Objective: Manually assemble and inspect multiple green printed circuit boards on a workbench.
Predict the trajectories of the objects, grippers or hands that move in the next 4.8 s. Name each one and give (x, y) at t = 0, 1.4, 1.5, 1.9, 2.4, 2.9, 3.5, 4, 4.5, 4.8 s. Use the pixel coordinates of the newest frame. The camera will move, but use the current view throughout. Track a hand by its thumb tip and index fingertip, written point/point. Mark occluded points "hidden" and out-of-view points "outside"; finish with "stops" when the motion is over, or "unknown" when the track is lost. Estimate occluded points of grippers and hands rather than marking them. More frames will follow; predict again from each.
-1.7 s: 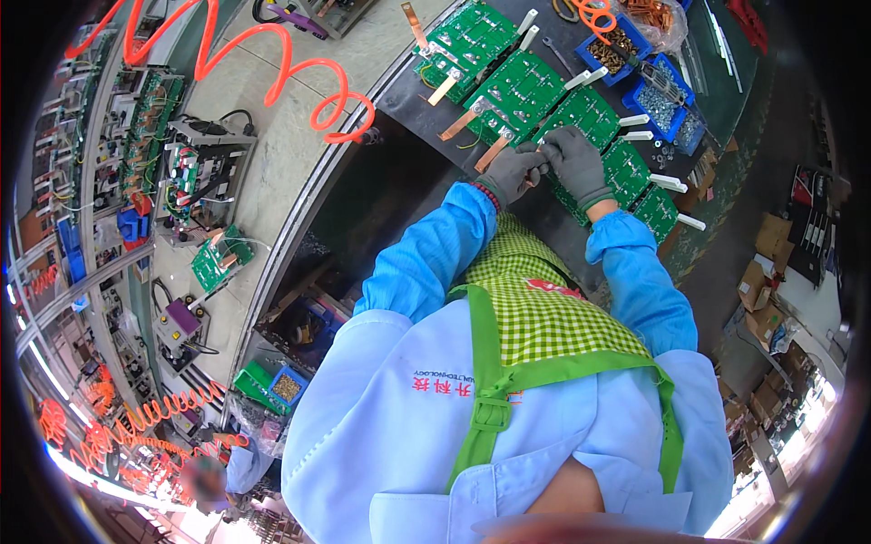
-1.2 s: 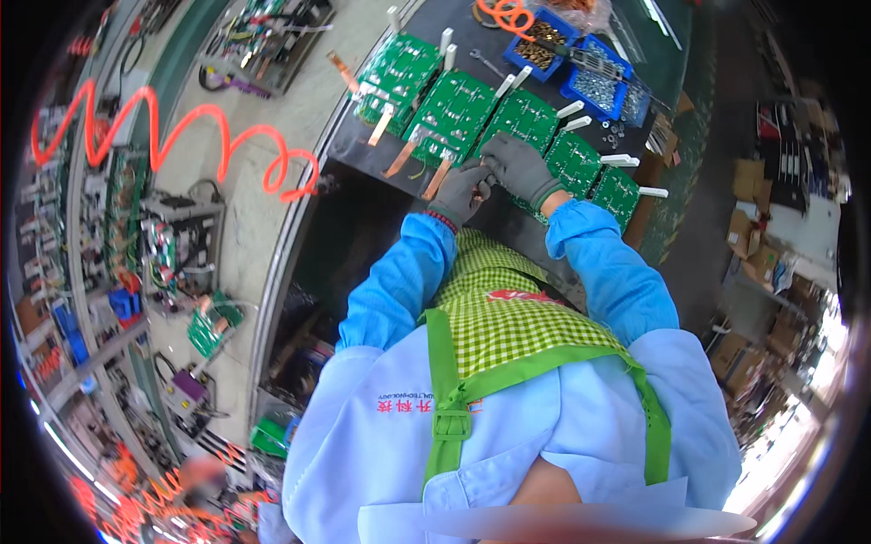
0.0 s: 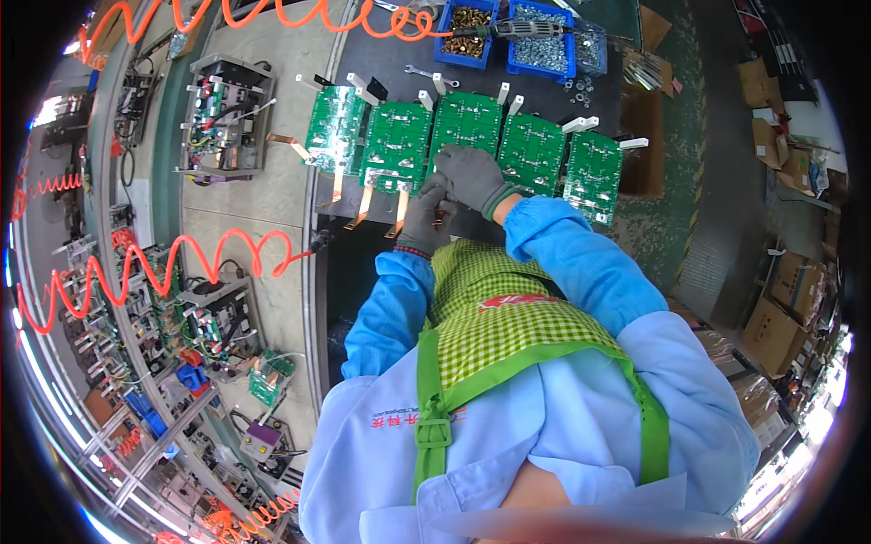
left hand: (446, 202)/(449, 197) (444, 182)/(450, 179) (444, 183)/(450, 179) (447, 182)/(453, 179) (449, 183)/(457, 177) (451, 185)/(456, 178) (451, 187)/(456, 179) (442, 205)/(445, 202) (431, 233)/(429, 220) (415, 281)/(415, 273)
right hand: (445, 181)/(442, 168) (447, 176)/(444, 170) (448, 179)/(443, 170) (448, 174)/(448, 167) (446, 172)/(453, 163) (448, 174)/(450, 166) (454, 180)/(456, 161) (447, 187)/(450, 175) (593, 70)/(585, 57) (580, 66)/(575, 57)

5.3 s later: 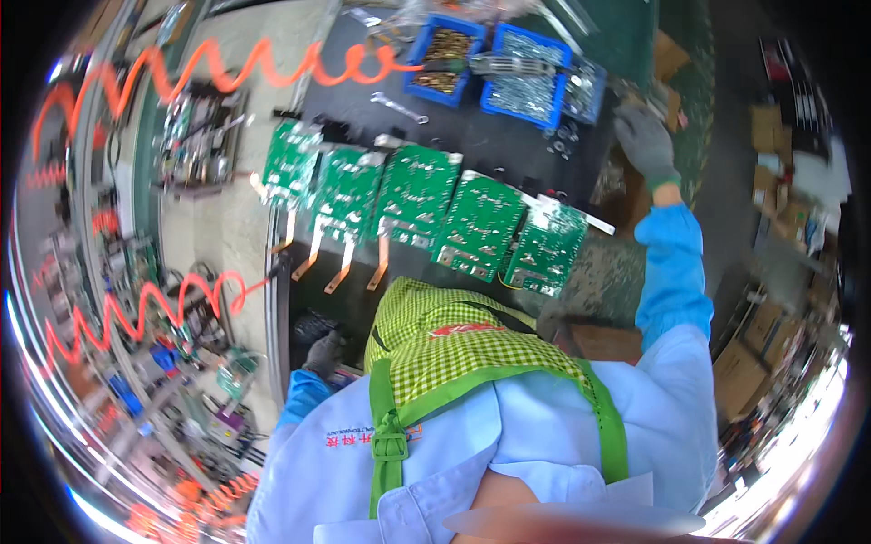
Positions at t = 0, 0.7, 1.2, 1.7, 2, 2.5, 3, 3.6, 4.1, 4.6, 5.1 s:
green circuit board assembly with copper tabs: (237, 373) (237, 373) (237, 373) (237, 373) (237, 373) (237, 373) (198, 235) (233, 303) (221, 301) stops
left hand: (334, 329)/(342, 342) (273, 377)/(281, 382) (285, 390)/(278, 389) (278, 367)/(273, 365) (270, 343)/(266, 351) (262, 286)/(256, 299) (248, 296)/(258, 292) (250, 314)/(252, 311) (301, 338)/(298, 330) (384, 311)/(396, 306) (441, 270)/(444, 265)
right hand: (620, 123)/(619, 113) (281, 312)/(266, 290) (276, 286)/(255, 246) (278, 253)/(257, 210) (288, 204)/(261, 163) (171, 254)/(160, 229) (239, 201)/(200, 190) (246, 299)/(218, 303) (239, 315)/(222, 308) (469, 280)/(479, 248) (571, 215)/(579, 188)

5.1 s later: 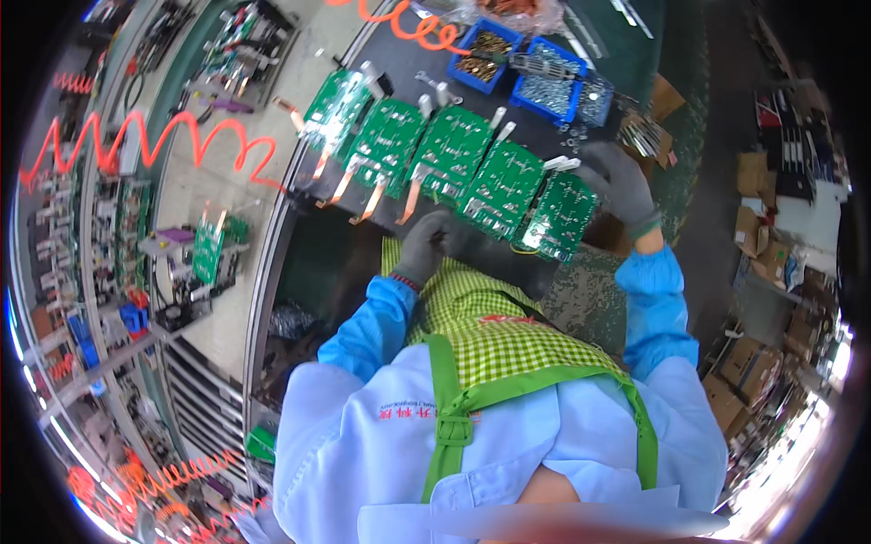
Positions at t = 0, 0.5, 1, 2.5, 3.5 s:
bunch of copper strips: hidden hidden (495, 6) hidden (522, 188)
left hand: (452, 232)/(455, 228) (419, 211)/(426, 220) (434, 222)/(440, 223) (434, 206)/(439, 207) (455, 205)/(458, 200)
right hand: (580, 171)/(585, 153) (541, 29)/(545, 19) (503, 15)/(499, 9) (514, 184)/(503, 179) (527, 158)/(528, 154)

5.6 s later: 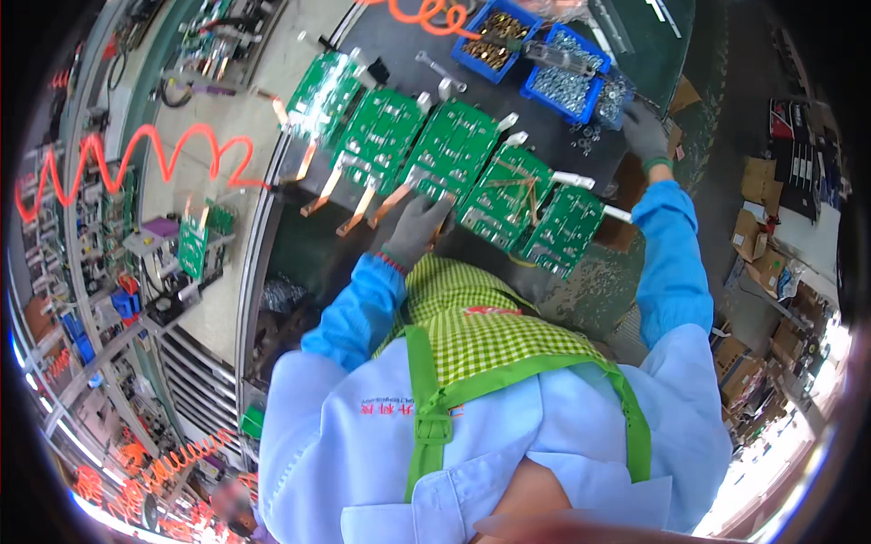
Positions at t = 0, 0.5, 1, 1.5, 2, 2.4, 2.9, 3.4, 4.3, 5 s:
left hand: (445, 202)/(442, 221) (435, 205)/(439, 216) (437, 205)/(440, 214) (445, 209)/(447, 219) (453, 198)/(454, 203) (453, 199)/(454, 203) (452, 197)/(455, 204) (443, 205)/(447, 212) (446, 199)/(447, 198) (446, 198)/(448, 196)
right hand: (619, 113)/(618, 103) (591, 100)/(591, 95) (549, 91)/(542, 83) (583, 79)/(585, 73) (449, 191)/(450, 181) (454, 178)/(457, 177) (448, 185)/(455, 178) (450, 201)/(446, 185) (448, 195)/(450, 183) (446, 195)/(449, 186)

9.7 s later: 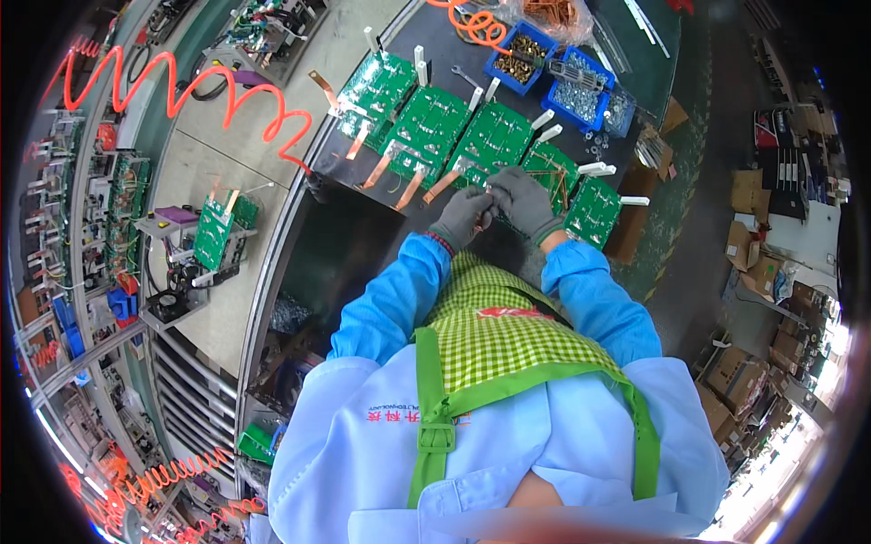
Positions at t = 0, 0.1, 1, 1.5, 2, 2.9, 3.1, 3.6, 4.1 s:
bent copper strip: hidden hidden hidden hidden hidden (564, 184) (563, 207) (543, 256) (534, 240)
left hand: (491, 197)/(493, 198) (489, 190)/(491, 190) (491, 192)/(494, 193) (490, 188)/(495, 188) (476, 221)/(484, 224) (518, 236)/(521, 239) (463, 236)/(469, 238) (487, 196)/(493, 197) (499, 196)/(502, 203)
right hand: (495, 190)/(492, 183) (494, 184)/(491, 175) (495, 186)/(501, 178) (495, 184)/(503, 177) (562, 154)/(568, 151) (569, 180)/(568, 178) (567, 205)/(562, 206) (545, 253)/(541, 257) (535, 242)/(529, 246)

